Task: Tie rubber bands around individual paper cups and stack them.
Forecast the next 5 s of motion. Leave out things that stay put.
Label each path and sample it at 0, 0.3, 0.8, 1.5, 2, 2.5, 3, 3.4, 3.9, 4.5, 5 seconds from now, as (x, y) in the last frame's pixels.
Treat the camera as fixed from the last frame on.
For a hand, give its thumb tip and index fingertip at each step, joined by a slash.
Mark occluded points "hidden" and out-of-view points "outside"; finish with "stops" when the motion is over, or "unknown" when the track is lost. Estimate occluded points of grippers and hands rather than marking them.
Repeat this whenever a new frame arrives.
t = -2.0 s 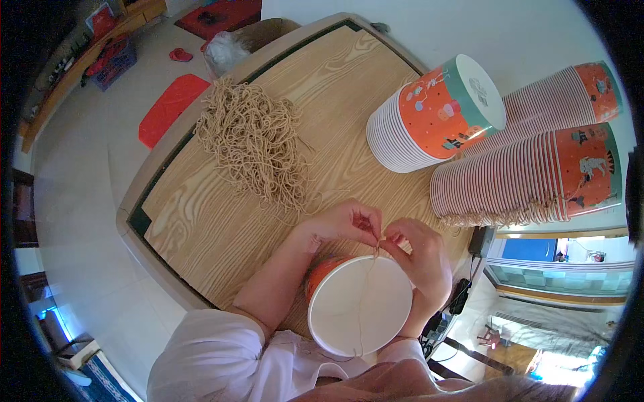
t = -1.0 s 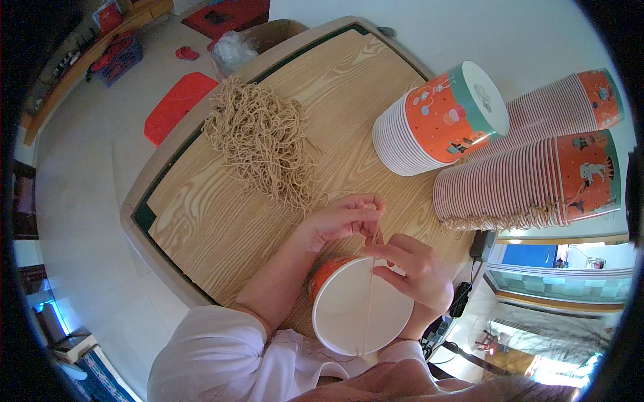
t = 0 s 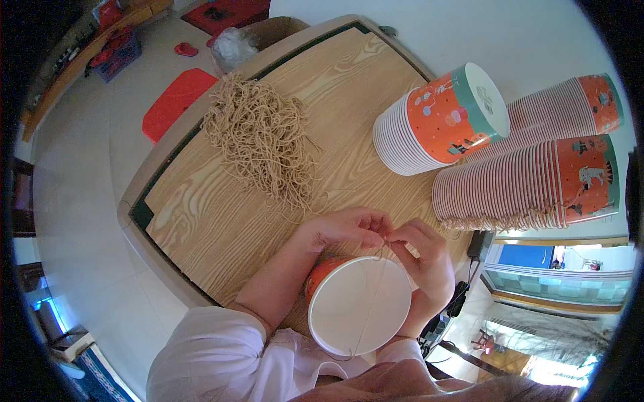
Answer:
left hand: (383, 246)/(388, 243) (376, 232)/(371, 239) (380, 245)/(378, 243) (375, 245)/(372, 241) (374, 243)/(374, 238) (369, 245)/(363, 238) (376, 247)/(379, 247) (376, 242)/(375, 241) (378, 240)/(385, 237) stops
right hand: (393, 246)/(392, 238) (397, 248)/(398, 243) (393, 249)/(396, 236) (390, 251)/(393, 242) (389, 249)/(391, 239) (395, 253)/(395, 248) (392, 250)/(392, 243) (386, 246)/(388, 235) (390, 245)/(385, 227) (391, 245)/(391, 235) (393, 242)/(390, 229)

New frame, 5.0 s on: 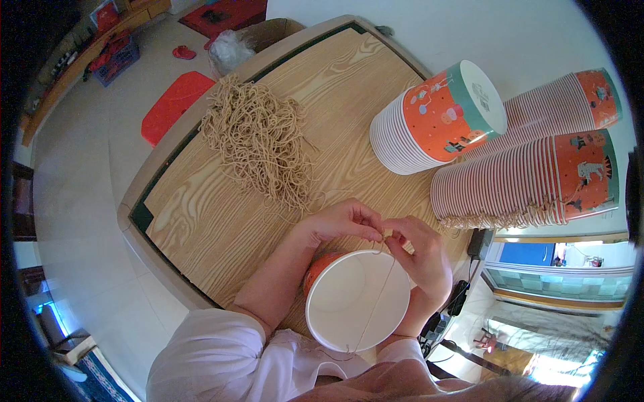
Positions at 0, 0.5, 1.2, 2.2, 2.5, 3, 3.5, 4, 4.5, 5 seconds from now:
orange and teal paper cup: (356, 299) (358, 298) (358, 293) (352, 296) (351, 299) (349, 306) (332, 276) (598, 236) (614, 159) (588, 170)
tan string band: (388, 271) (390, 270) (387, 269) (383, 269) (382, 273) (377, 288) (346, 234) hidden hidden hidden
left hand: (377, 238)/(381, 237) (374, 245)/(373, 244) (386, 235)/(382, 229) (368, 242)/(367, 241) (372, 240)/(367, 242) (335, 275)/(328, 256) (295, 267)/(300, 243) (575, 302)/(588, 203) (608, 153)/(603, 110) (531, 176)/(543, 146)
right hand: (391, 240)/(388, 228) (396, 239)/(397, 232) (393, 239)/(396, 229) (393, 238)/(397, 229) (392, 242)/(396, 235) (389, 253)/(390, 247) (386, 263)/(375, 241) (589, 286)/(614, 249) unknown

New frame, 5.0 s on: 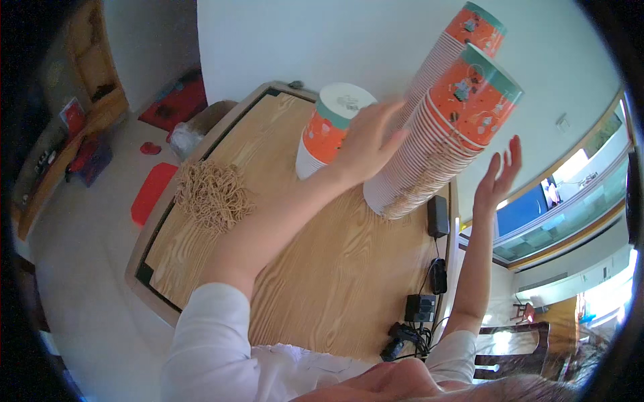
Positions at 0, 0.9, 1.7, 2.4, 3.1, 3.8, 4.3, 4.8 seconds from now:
orange and teal paper cup: (335, 119) (329, 117) (288, 293) (280, 299) (306, 247) (290, 244) stops
tan string band: hidden hidden hidden hidden hidden (318, 231) (318, 236) (334, 227)
left hand: (404, 133)/(401, 104) (330, 190)/(331, 177) (255, 239)/(267, 229) (285, 205)/(282, 203) (225, 186)/(222, 184) (301, 225)/(298, 214) (306, 233)/(296, 193) (325, 234)/(324, 227)
right hand: (498, 153)/(517, 140) (360, 112)/(362, 106) (321, 237)/(317, 241) (325, 330)/(286, 325) (362, 238)/(362, 224) (340, 237)/(341, 229) (338, 239)/(337, 230) (339, 236)/(343, 226)

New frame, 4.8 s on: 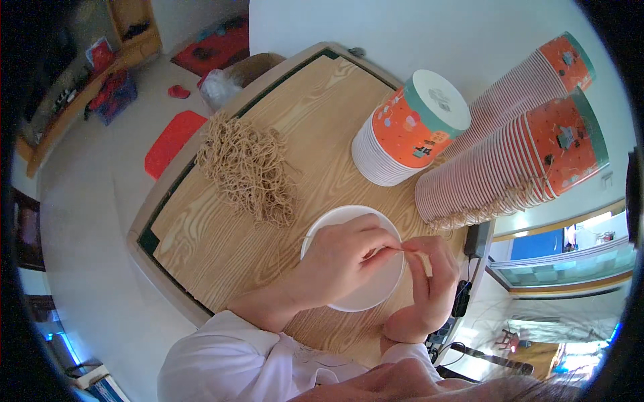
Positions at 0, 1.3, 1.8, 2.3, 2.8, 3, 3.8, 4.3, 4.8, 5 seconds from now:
orange and teal paper cup: (357, 273) (354, 276) (357, 275) (357, 273) (356, 272) (356, 272) (367, 266) (349, 281) (343, 295) (356, 304)
tan string band: (401, 248) hidden hidden hidden hidden hidden (405, 230) (374, 231) (365, 241) (372, 248)
left hand: (390, 256)/(391, 247) (369, 238)/(368, 230) (376, 233)/(377, 226) (378, 238)/(380, 231) (375, 232)/(379, 224) (377, 232)/(380, 224) (388, 241)/(390, 238) (354, 231)/(352, 226) (365, 236)/(365, 234) (362, 244)/(364, 240)
right hand: (401, 258)/(409, 249) (390, 244)/(394, 223) (393, 245)/(396, 224) (393, 246)/(396, 224) (393, 245)/(396, 224) (393, 246)/(396, 225) (406, 236)/(405, 227) (392, 222)/(393, 220) (374, 227)/(375, 226) (379, 235)/(378, 232)

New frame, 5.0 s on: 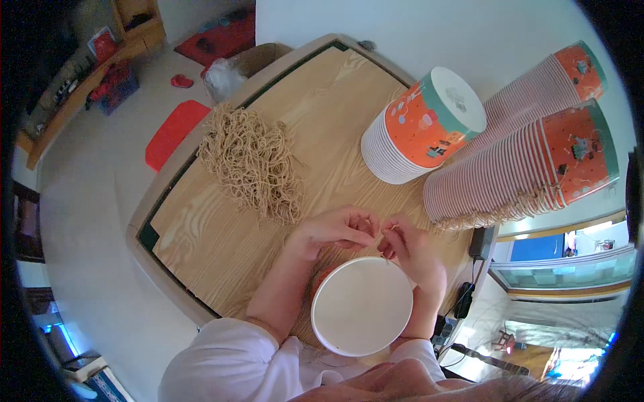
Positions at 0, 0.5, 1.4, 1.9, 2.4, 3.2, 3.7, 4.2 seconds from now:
orange and teal paper cup: (361, 305) (352, 313) (338, 334) stops
tan string band: (379, 247) (370, 257) (310, 251) (305, 243) (374, 256) (375, 253) (389, 259) (389, 253)
left hand: (369, 243)/(370, 238) (353, 253)/(366, 244) (335, 336)/(337, 324) (330, 325)/(332, 313) (382, 256)/(379, 244) (381, 262)/(386, 250) (389, 272)/(401, 241) (388, 262)/(382, 252)
right hand: (386, 234)/(385, 231) (387, 272)/(378, 263) (384, 304)/(377, 292) (361, 291)/(355, 280) (374, 270)/(381, 264) (381, 268)/(385, 258) (391, 264)/(398, 256) (391, 260)/(398, 260)

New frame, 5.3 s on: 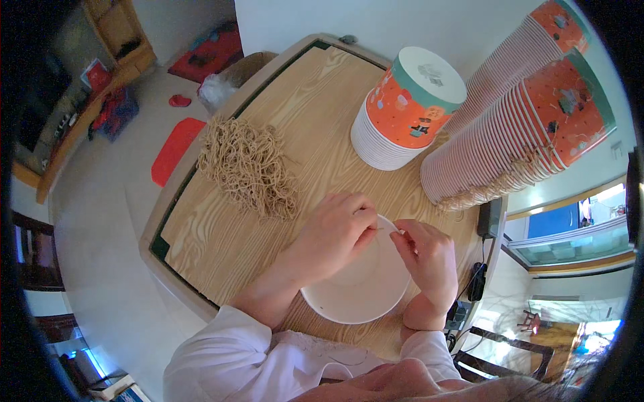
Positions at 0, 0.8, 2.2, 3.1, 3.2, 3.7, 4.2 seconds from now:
orange and teal paper cup: (360, 275) (348, 245) (361, 228) (355, 264) (361, 274) (366, 284) (374, 291)
tan string band: (385, 229) (389, 221) (405, 234) (380, 220) (379, 225) (368, 229) (371, 232)
left hand: (371, 235)/(368, 229) (378, 225)/(375, 219) (382, 231)/(386, 224) (356, 225)/(354, 219) (357, 234)/(353, 227) (376, 220)/(377, 227) (370, 222)/(373, 226)
right hand: (396, 235)/(401, 226) (397, 227)/(404, 220) (406, 234)/(407, 216) (406, 207)/(409, 206) (399, 212)/(402, 209) (379, 215)/(375, 211) (377, 224)/(367, 208)

